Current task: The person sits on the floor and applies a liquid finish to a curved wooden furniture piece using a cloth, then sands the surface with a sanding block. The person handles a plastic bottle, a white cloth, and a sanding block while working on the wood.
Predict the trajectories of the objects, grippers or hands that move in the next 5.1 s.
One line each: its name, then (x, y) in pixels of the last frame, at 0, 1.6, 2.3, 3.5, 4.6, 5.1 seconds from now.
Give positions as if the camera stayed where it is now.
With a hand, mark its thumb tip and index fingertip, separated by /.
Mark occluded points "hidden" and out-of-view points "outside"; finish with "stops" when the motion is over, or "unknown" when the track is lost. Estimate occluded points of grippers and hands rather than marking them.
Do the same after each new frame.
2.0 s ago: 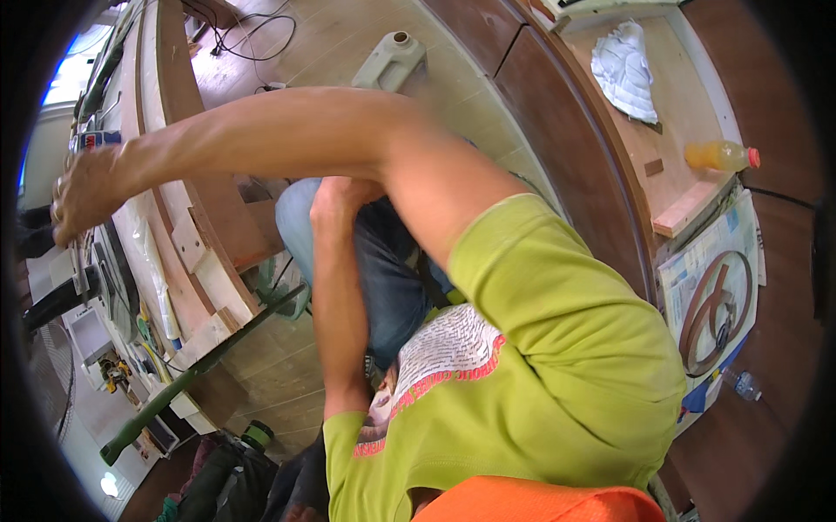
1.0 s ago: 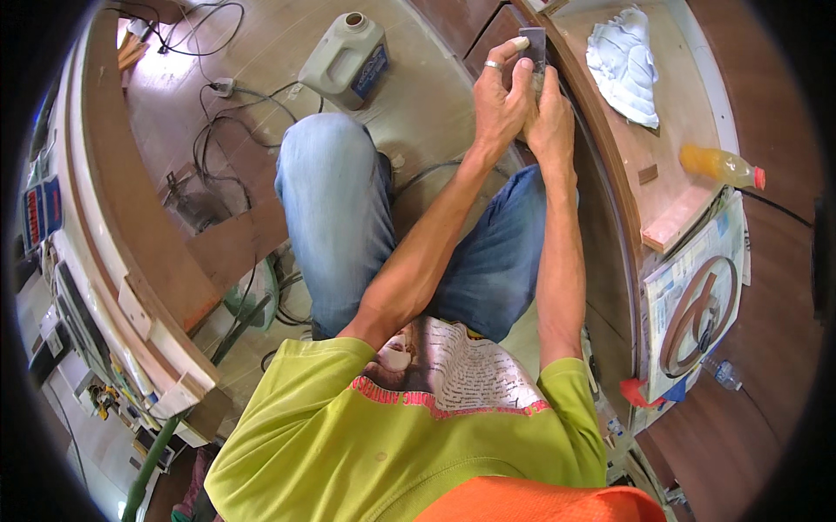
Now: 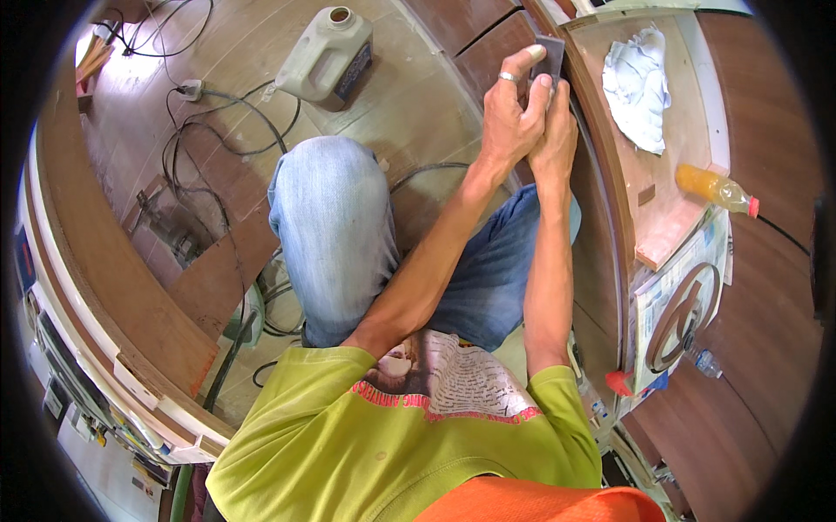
flat metal blade with tape-wrapped handle: (543, 73) (543, 73) (541, 68) (541, 69) (538, 64) (547, 140)
left hand: (543, 78)/(532, 51) (544, 80)/(532, 50) (540, 74)/(533, 46) (535, 69)/(525, 42) (532, 63)/(519, 37) (543, 33)/(503, 13)
right hand: (523, 94)/(543, 89) (522, 84)/(541, 82) (522, 85)/(540, 84) (518, 81)/(535, 82) (521, 80)/(535, 82) (542, 135)/(548, 127)

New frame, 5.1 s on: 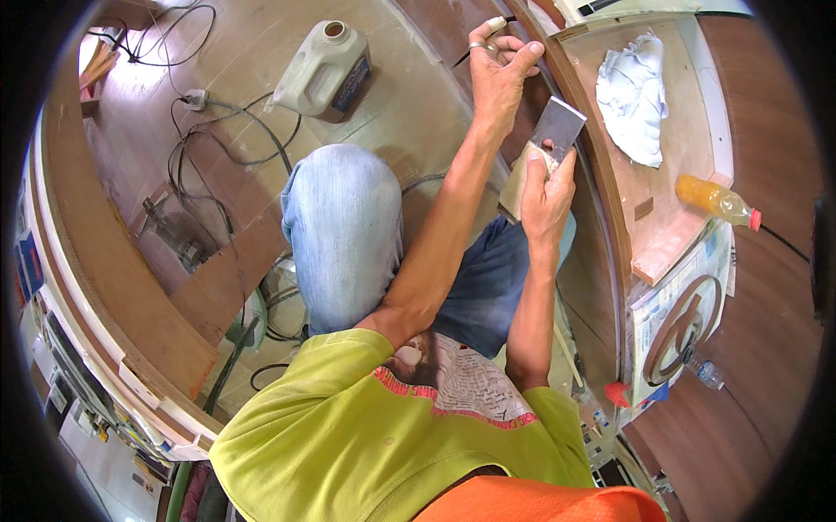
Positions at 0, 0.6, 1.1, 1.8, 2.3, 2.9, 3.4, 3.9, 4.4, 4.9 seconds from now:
flat metal blade with tape-wrapped handle: (542, 157) (527, 134) (531, 103) (530, 96) (544, 97) (542, 101) (541, 97) (540, 98) (541, 99) (545, 107)
left hand: (538, 47)/(500, 26) (531, 61)/(507, 32) (532, 58)/(497, 33) (538, 61)/(497, 32) (552, 66)/(511, 32) (548, 62)/(511, 28) stops
right hand: (537, 152)/(544, 143) (522, 128)/(522, 122) (524, 107)/(534, 102) (522, 101)/(534, 95) (531, 104)/(544, 99) (529, 104)/(539, 100) (528, 103)/(539, 100) (527, 102)/(538, 96) (528, 101)/(538, 97) (533, 112)/(543, 108)

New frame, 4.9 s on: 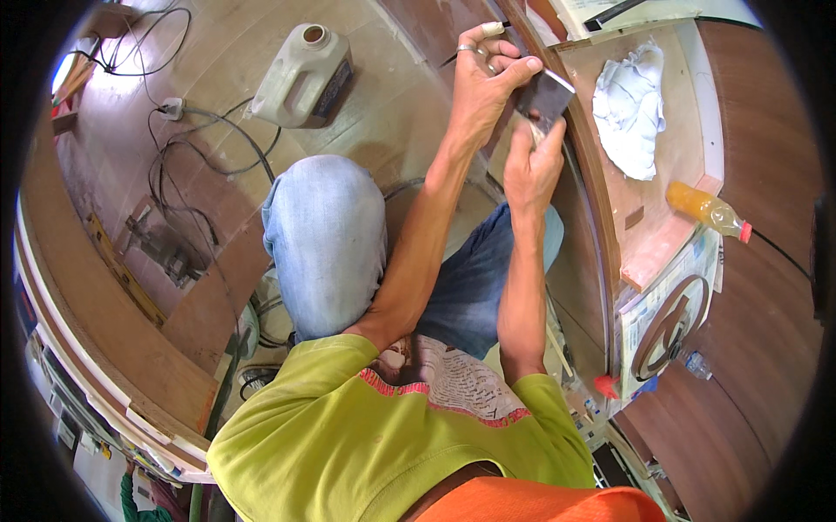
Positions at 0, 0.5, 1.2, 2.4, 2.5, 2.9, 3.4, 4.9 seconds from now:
flat metal blade with tape-wrapped handle: (537, 115) (582, 190) (576, 149) (573, 147) (573, 148) (577, 155) (574, 149) (576, 147)
left hand: (541, 65)/(500, 34) (537, 62)/(495, 28) (526, 61)/(479, 25) stops
right hand: (525, 122)/(534, 115) (563, 189)/(597, 142) (568, 177)/(580, 115) (570, 177)/(580, 112) (570, 178)/(580, 117) (570, 179)/(581, 118) (571, 178)/(581, 113) (570, 171)/(580, 112)

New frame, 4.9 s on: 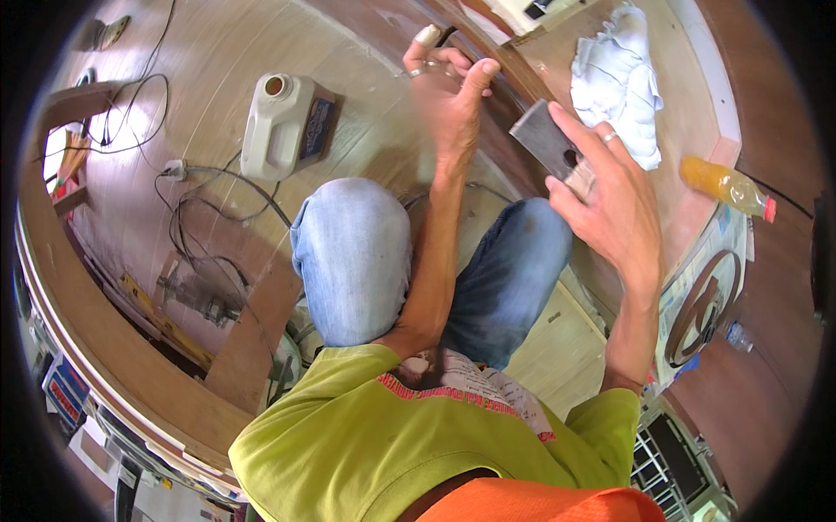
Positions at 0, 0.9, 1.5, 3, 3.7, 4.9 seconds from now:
flat metal blade with tape-wrapped handle: (559, 151) (555, 142) (590, 219) (621, 261) (553, 78) (548, 63)
left hand: (491, 60)/(429, 31) (490, 59)/(432, 31) (522, 65)/(419, 38) (476, 23)/(414, 6) (506, 54)/(443, 20) (502, 52)/(446, 13)
right hand: (558, 179)/(557, 109) (551, 166)/(553, 100) (569, 234)/(609, 175) (605, 268)/(641, 212) (526, 83)/(550, 45) (528, 76)/(543, 41)

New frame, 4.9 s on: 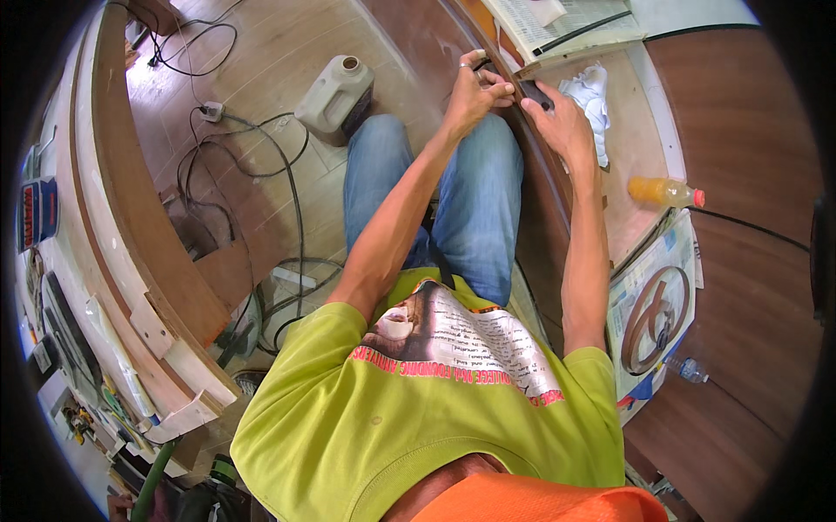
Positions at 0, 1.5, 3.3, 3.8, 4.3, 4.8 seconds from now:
flat metal blade with tape-wrapped handle: (539, 98) (551, 130) (554, 135) (555, 131) (549, 124) (549, 122)
right hand: (526, 102)/(539, 85) (541, 137)/(552, 111) (544, 139)/(553, 114) (544, 134)/(553, 109) stops

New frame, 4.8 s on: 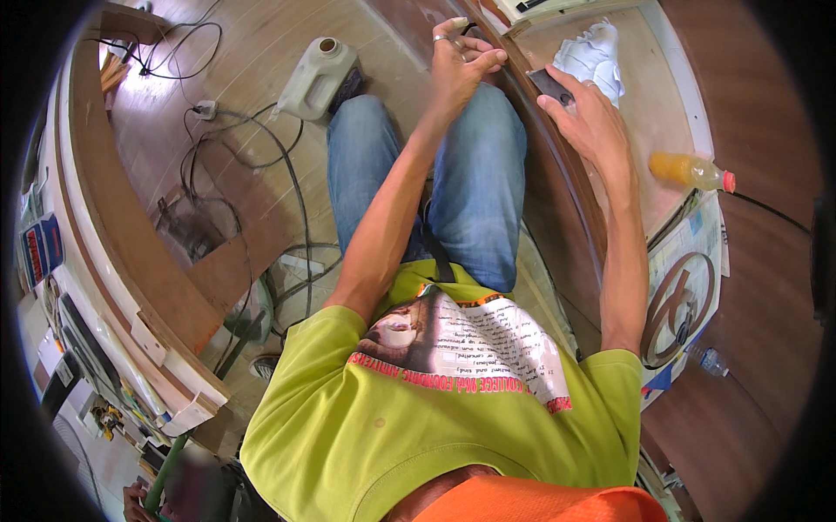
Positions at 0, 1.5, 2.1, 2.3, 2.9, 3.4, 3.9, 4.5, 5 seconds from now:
flat metal blade with tape-wrapped handle: (554, 90) (553, 87) (554, 86) (556, 91) (557, 89) (564, 96) (552, 85) (546, 73) (556, 89)
right hand: (546, 102)/(556, 73) (546, 100)/(553, 70) (542, 94)/(550, 66) (546, 98)/(555, 70) (548, 101)/(555, 72) (550, 100)/(558, 70) (546, 97)/(553, 70) (538, 84)/(547, 58) (548, 101)/(556, 72)

